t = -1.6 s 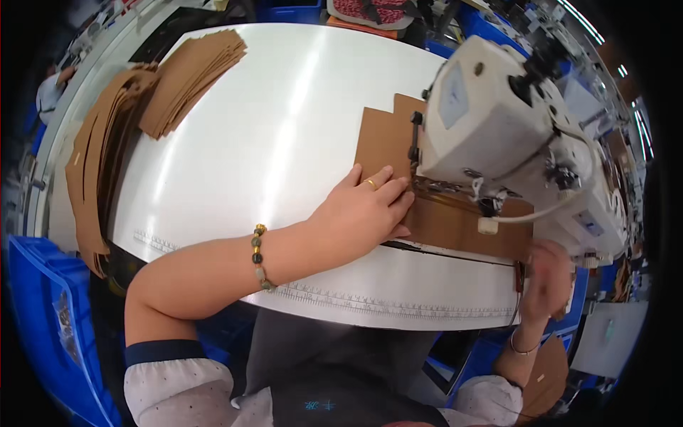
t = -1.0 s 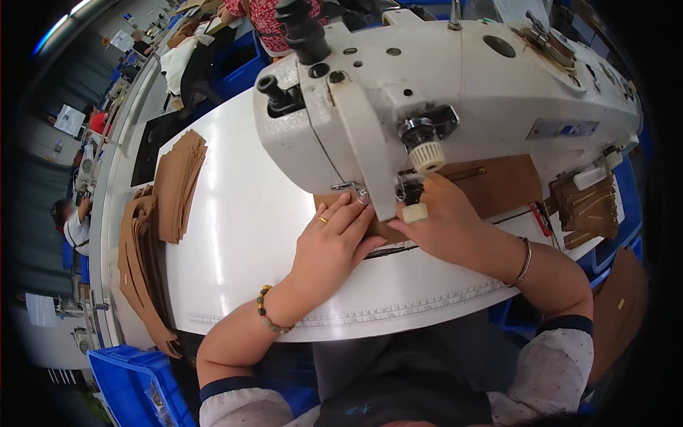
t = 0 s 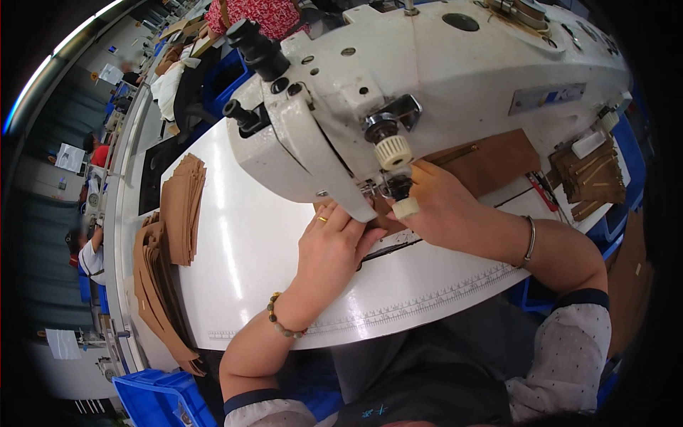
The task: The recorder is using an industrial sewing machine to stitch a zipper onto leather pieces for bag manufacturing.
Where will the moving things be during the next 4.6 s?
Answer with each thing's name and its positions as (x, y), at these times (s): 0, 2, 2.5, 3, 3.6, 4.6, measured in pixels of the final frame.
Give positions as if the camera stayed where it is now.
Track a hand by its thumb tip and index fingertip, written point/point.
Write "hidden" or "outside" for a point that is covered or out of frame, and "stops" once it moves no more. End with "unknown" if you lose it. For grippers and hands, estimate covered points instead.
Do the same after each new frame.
brown leather panel with gold zipper: (454, 162) (452, 165) (449, 164) (446, 167) (474, 180) (446, 266)
left hand: (379, 232)/(366, 208) (385, 226)/(366, 212) (384, 225)/(372, 208) (379, 227)/(370, 198) (474, 214)/(457, 183) (397, 252)/(385, 206)

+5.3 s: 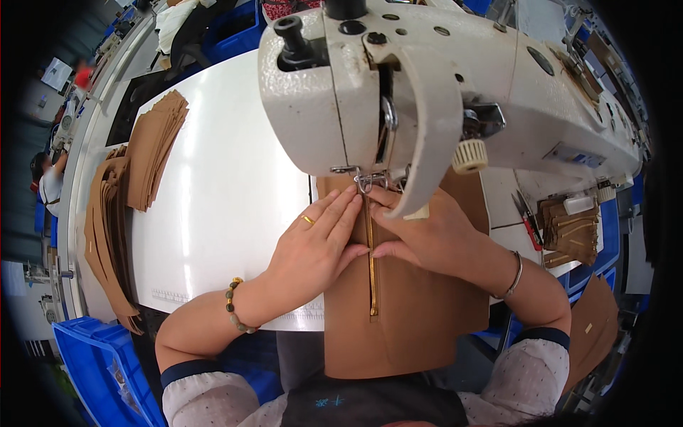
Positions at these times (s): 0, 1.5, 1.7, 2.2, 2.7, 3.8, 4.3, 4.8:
brown leather panel with gold zipper: (400, 273) (399, 268) (400, 267) (402, 265) (401, 249) (402, 232) (407, 230) (414, 245)
left hand: (361, 251)/(355, 198) (359, 242)/(359, 193) (360, 240)/(359, 191) (361, 235)/(358, 186) (335, 238)/(332, 206) (362, 315)/(365, 307) (362, 313)/(370, 305) (371, 327)/(373, 308)
right hand: (378, 257)/(386, 223) (378, 250)/(386, 216) (377, 247)/(386, 212) (386, 243)/(393, 194) (384, 340)/(368, 313) (437, 312)/(429, 321) (448, 308)/(431, 271) (521, 216)/(501, 194)

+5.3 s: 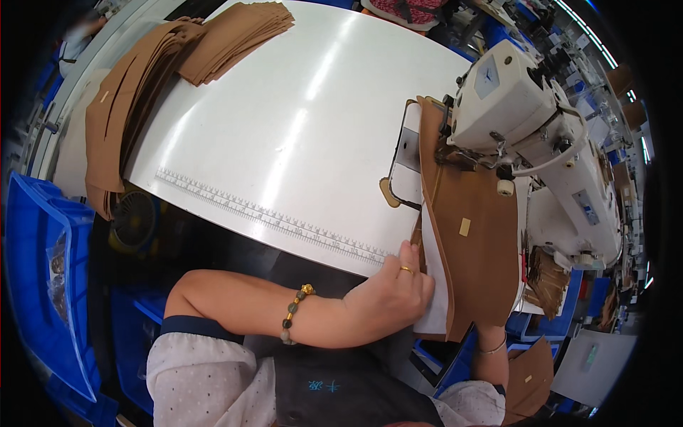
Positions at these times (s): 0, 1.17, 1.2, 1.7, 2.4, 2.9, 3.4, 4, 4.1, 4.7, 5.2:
brown leather panel with gold zipper: (464, 222) (459, 222) (459, 221) (447, 232) (445, 230) (447, 231) (442, 228) (432, 239) (432, 238) (432, 220) (437, 211)
left hand: (410, 280)/(398, 278) (398, 288)/(404, 269) (397, 287)/(403, 269) (370, 300)/(396, 283) (378, 303)/(404, 288) (377, 302)/(400, 285) (364, 256)/(387, 219) (397, 248)/(424, 184) (397, 249)/(426, 183) (406, 231)/(422, 173) (397, 248)/(421, 190)
right hand: (481, 270)/(472, 253) (463, 284)/(467, 260) (461, 286)/(465, 262) (462, 275)/(473, 250) (471, 202)/(478, 188) (439, 280)/(449, 258) (383, 303)/(398, 270) (409, 255)/(429, 200) (410, 256)/(429, 201) (413, 235)/(430, 192) (413, 259)/(429, 209)

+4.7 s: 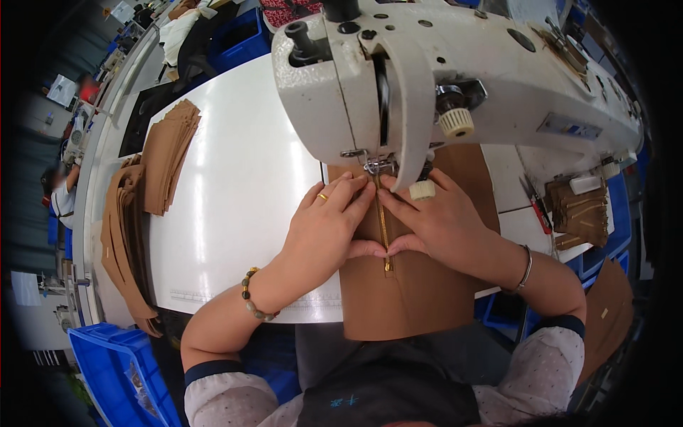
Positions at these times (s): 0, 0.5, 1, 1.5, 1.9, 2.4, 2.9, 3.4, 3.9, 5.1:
brown leather panel with gold zipper: (403, 230) (402, 220) (401, 217) (395, 189) (396, 187) (391, 201) (397, 185) (394, 181) (394, 182) (386, 193)
left hand: (380, 254)/(368, 190) (377, 276)/(373, 210) (378, 247)/(369, 183) (375, 264)/(367, 212) (377, 265)/(374, 216) (378, 231)/(370, 187) (371, 219)/(369, 189) (324, 189)/(323, 178) (368, 222)/(354, 221) (377, 230)/(371, 192)
right hand: (393, 252)/(388, 203) (398, 279)/(392, 223) (393, 249)/(393, 198) (398, 263)/(396, 222) (397, 265)/(395, 221) (393, 233)/(391, 190) (413, 205)/(406, 185) (419, 206)/(404, 194) (413, 207)/(400, 198) (388, 226)/(394, 205)

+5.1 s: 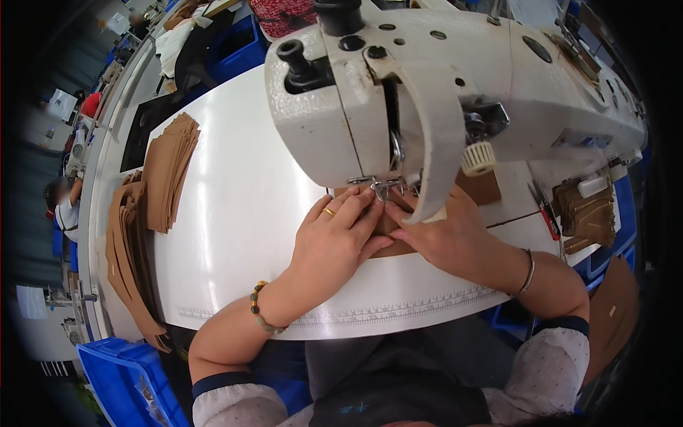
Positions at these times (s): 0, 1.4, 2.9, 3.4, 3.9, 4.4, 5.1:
brown leather panel with gold zipper: (393, 205) (391, 207) (411, 206) (413, 206) (417, 218) (424, 207) (440, 197)
left hand: (385, 243)/(377, 204) (383, 239)/(373, 200) (386, 256)/(376, 198) (385, 254)/(374, 196) (384, 250)/(374, 198) (386, 254)/(375, 197) (387, 240)/(376, 188)
right hand: (396, 239)/(402, 217) (402, 227)/(410, 198) (403, 245)/(394, 199) (403, 241)/(396, 199) (425, 202)/(422, 181) (457, 149)/(454, 143) (380, 282)/(382, 224)

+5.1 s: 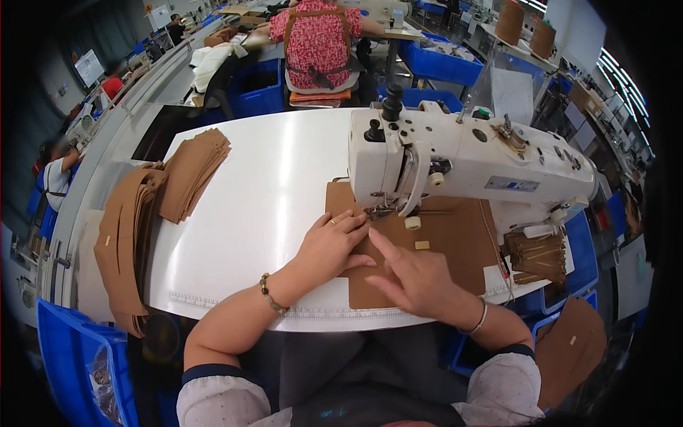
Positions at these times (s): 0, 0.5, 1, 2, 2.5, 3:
brown leather panel with gold zipper: (414, 235) (410, 225) (405, 225) (408, 300) (410, 299) (415, 301)
thread snips: (504, 267) (504, 267) (504, 267) (517, 248) (435, 249) (396, 234)
left hand: (371, 263)/(367, 223) (361, 249)/(369, 222) (355, 297)/(367, 260) (345, 352)/(361, 337) (358, 358)/(360, 336) (357, 350)/(361, 337)
right hand: (368, 282)/(377, 234) (332, 243)/(370, 194) (394, 270)/(395, 258) (520, 259)/(524, 254) (442, 258)/(440, 247) (399, 246)/(401, 235)

